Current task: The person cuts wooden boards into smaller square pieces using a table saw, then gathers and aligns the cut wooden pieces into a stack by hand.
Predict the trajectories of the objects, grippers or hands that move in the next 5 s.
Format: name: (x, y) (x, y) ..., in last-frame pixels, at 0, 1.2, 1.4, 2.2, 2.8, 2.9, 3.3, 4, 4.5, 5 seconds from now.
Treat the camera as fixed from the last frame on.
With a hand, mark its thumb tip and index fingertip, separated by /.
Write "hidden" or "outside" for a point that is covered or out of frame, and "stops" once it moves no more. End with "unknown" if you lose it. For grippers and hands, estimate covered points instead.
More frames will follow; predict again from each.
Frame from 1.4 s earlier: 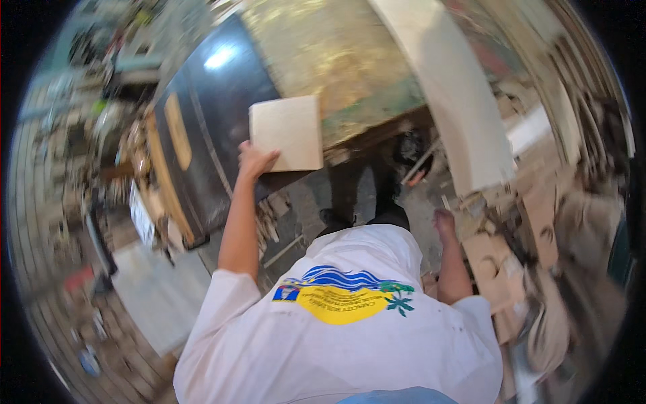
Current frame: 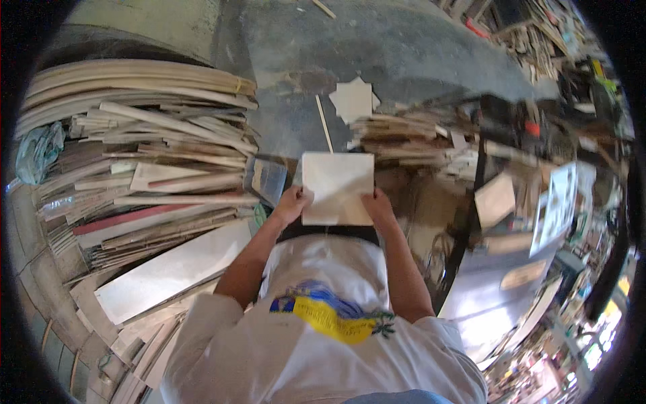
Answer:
stack of square plywood pieces: (338, 188) (340, 108) (321, 115) (369, 256) (444, 366) (455, 364) (462, 358) (461, 356) (461, 361) (461, 362)
left hand: (310, 196)/(310, 191) (326, 112)/(327, 114) (309, 116)/(303, 115) (333, 253)/(342, 228) (460, 375)/(477, 352) (469, 374)/(481, 353) (475, 356)/(488, 341) (475, 358)/(484, 343) stops
right hand: (365, 193)/(364, 192) (351, 106)/(358, 105) (339, 117)/(341, 116) (378, 292)/(398, 267) (422, 359)/(429, 362) (437, 358)/(440, 362) (434, 372)/(451, 361) (451, 365)/(457, 359) (451, 369)/(454, 369) (451, 369)/(454, 369)

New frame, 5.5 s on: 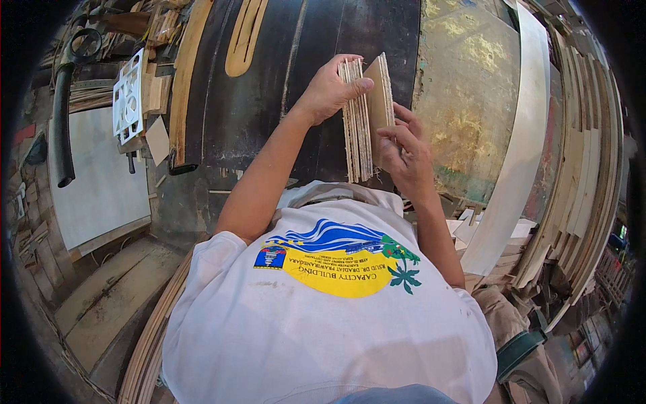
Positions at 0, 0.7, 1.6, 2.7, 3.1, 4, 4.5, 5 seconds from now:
stack of square plywood pieces: (364, 119) (366, 120) (365, 119) (381, 108) (415, 129) (485, 168) (483, 189) (483, 189)
long pale plywood board: (528, 136) (528, 136) (528, 136) (528, 136) (528, 136) (524, 168) (535, 144) (512, 132)
left hand: (375, 83)/(360, 61) (377, 84)/(363, 62) (374, 84)/(360, 60) (370, 73)/(362, 57) (368, 69)/(372, 73) (463, 120)/(456, 130) (500, 81)/(494, 97) outside
right hand: (380, 145)/(384, 133) (371, 149)/(382, 136) (366, 152)/(377, 137) (363, 166)/(386, 113) (458, 143)/(463, 127) (489, 289)/(491, 284) (483, 313)/(485, 304) (500, 317)/(510, 300)

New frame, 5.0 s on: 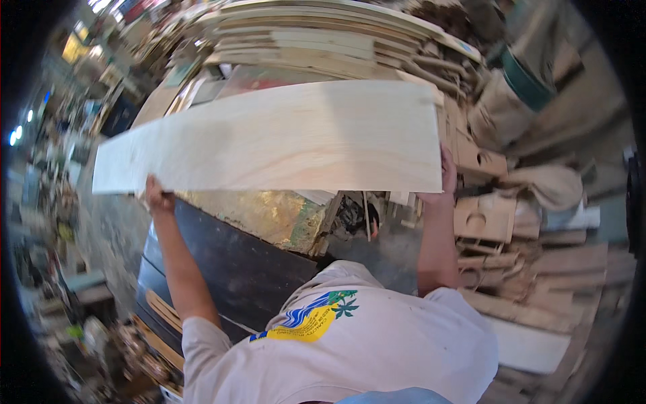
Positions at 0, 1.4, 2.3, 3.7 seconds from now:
long pale plywood board: (273, 139) (181, 131) (271, 146) (386, 127)
left hand: (145, 184)/(153, 172) (165, 205)/(168, 209) (234, 195)/(237, 180) (400, 203)/(359, 136)
right hand: (440, 147)/(419, 137) (243, 84)/(336, 21) (434, 154)/(423, 149) (404, 214)/(398, 213)

